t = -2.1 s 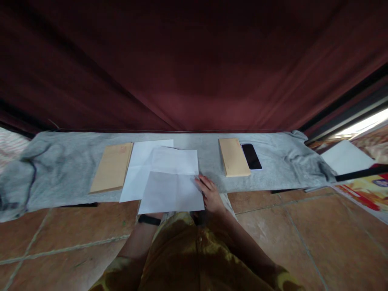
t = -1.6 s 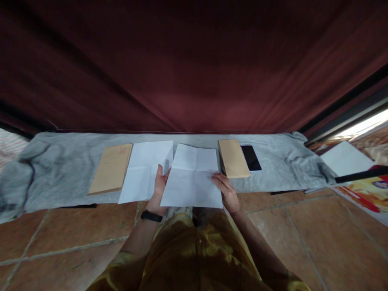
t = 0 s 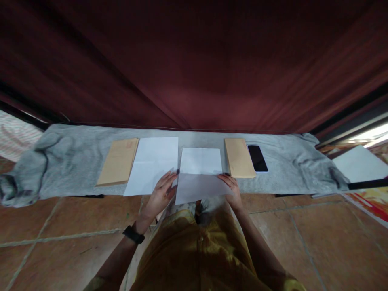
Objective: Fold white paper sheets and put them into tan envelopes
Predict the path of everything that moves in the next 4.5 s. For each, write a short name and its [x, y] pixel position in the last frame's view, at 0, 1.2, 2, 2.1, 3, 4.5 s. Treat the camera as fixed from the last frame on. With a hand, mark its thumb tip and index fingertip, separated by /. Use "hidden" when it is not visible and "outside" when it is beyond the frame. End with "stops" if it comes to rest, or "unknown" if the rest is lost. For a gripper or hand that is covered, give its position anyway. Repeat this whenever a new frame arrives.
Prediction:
white paper sheet: [202, 175] [202, 165] stops
left hand: [175, 188]/[178, 177] [184, 176]/[182, 178] [183, 173]/[180, 177] [183, 173]/[180, 177] [182, 173]/[179, 172] [200, 191]/[204, 178]
right hand: [222, 186]/[217, 177] [222, 176]/[222, 170] [221, 174]/[226, 166] [221, 174]/[226, 166] [220, 175]/[221, 167] [201, 185]/[200, 174]

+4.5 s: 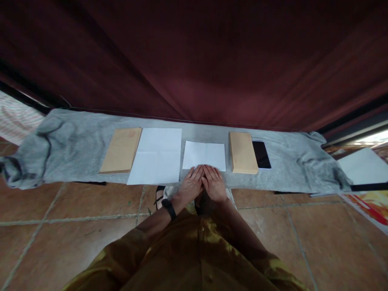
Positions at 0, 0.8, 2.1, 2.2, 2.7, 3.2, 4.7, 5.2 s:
left hand: [202, 184]/[206, 171] [202, 187]/[199, 169] [201, 183]/[198, 168] [199, 182]/[197, 167] [200, 181]/[199, 168] [203, 181]/[204, 169] [197, 177]/[196, 166] [201, 179]/[203, 169]
right hand: [203, 178]/[202, 167] [213, 178]/[213, 168] [208, 178]/[207, 168] [210, 178]/[209, 168] [215, 178]/[214, 168] [205, 178]/[203, 168] [220, 180]/[221, 169] [206, 177]/[205, 168]

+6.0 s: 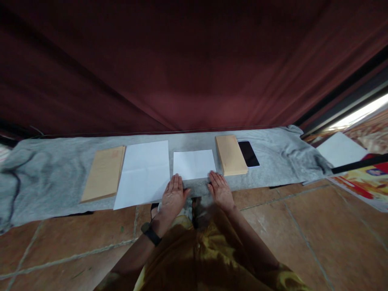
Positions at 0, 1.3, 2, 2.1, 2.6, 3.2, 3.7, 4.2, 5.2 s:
white paper sheet: [194, 164] [194, 165] [190, 170] [190, 170] [190, 168] [193, 175] [193, 175] [194, 172] [194, 172]
left hand: [188, 189]/[180, 178] [187, 156]/[187, 151] [179, 162]/[176, 161] [178, 162]/[173, 162] [179, 175]/[177, 174] [183, 187]/[180, 184] [182, 190]/[180, 185] [183, 181]/[180, 179] [190, 182]/[197, 176]
right hand: [209, 186]/[208, 174] [212, 186]/[211, 175] [214, 186]/[213, 174] [215, 186]/[215, 174] [215, 186]/[214, 175] [216, 192]/[212, 177] [213, 189]/[207, 177] [212, 186]/[203, 175] [210, 192]/[205, 178]

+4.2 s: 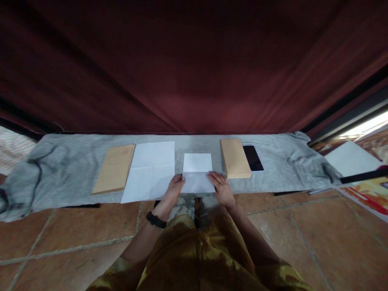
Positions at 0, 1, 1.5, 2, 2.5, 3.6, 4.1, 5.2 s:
left hand: [187, 180]/[185, 179] [193, 182]/[201, 177] [205, 190]/[209, 181] [191, 198]/[198, 185] [182, 198]/[190, 185] [179, 177]/[185, 166] [181, 177]/[185, 167] [180, 179]/[188, 171]
right hand: [215, 187]/[207, 176] [213, 193]/[208, 179] [213, 194]/[208, 180] [212, 193]/[208, 181] [213, 192]/[208, 180] [216, 180]/[210, 171] [212, 178]/[208, 175] [216, 181]/[209, 170]

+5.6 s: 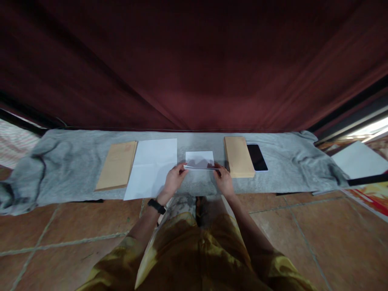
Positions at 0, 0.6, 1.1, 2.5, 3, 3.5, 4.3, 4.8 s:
left hand: [186, 171]/[187, 165] [186, 167]/[187, 161] [187, 166]/[185, 159] [187, 172]/[186, 165] [187, 172]/[187, 166] [197, 186]/[200, 177] [196, 189]/[194, 178] [196, 189]/[200, 177]
right hand: [215, 171]/[213, 166] [214, 166]/[215, 161] [215, 166]/[214, 159] [211, 177]/[207, 170] [204, 181]/[200, 173] [203, 183]/[199, 174] stops

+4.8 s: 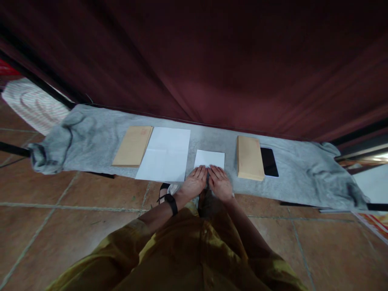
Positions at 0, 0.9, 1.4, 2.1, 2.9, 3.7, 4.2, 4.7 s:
left hand: [203, 181]/[208, 171] [205, 181]/[209, 171] [206, 180]/[212, 170] [209, 179]/[214, 170] [209, 179]/[214, 170] [209, 179]/[214, 170] [209, 178]/[214, 170] [209, 175]/[212, 168]
right hand: [211, 179]/[206, 170] [214, 179]/[210, 171] [217, 178]/[214, 171] [221, 179]/[218, 170] [216, 178]/[214, 170] [219, 168]/[217, 161] [218, 163]/[217, 156] [218, 165]/[217, 158]

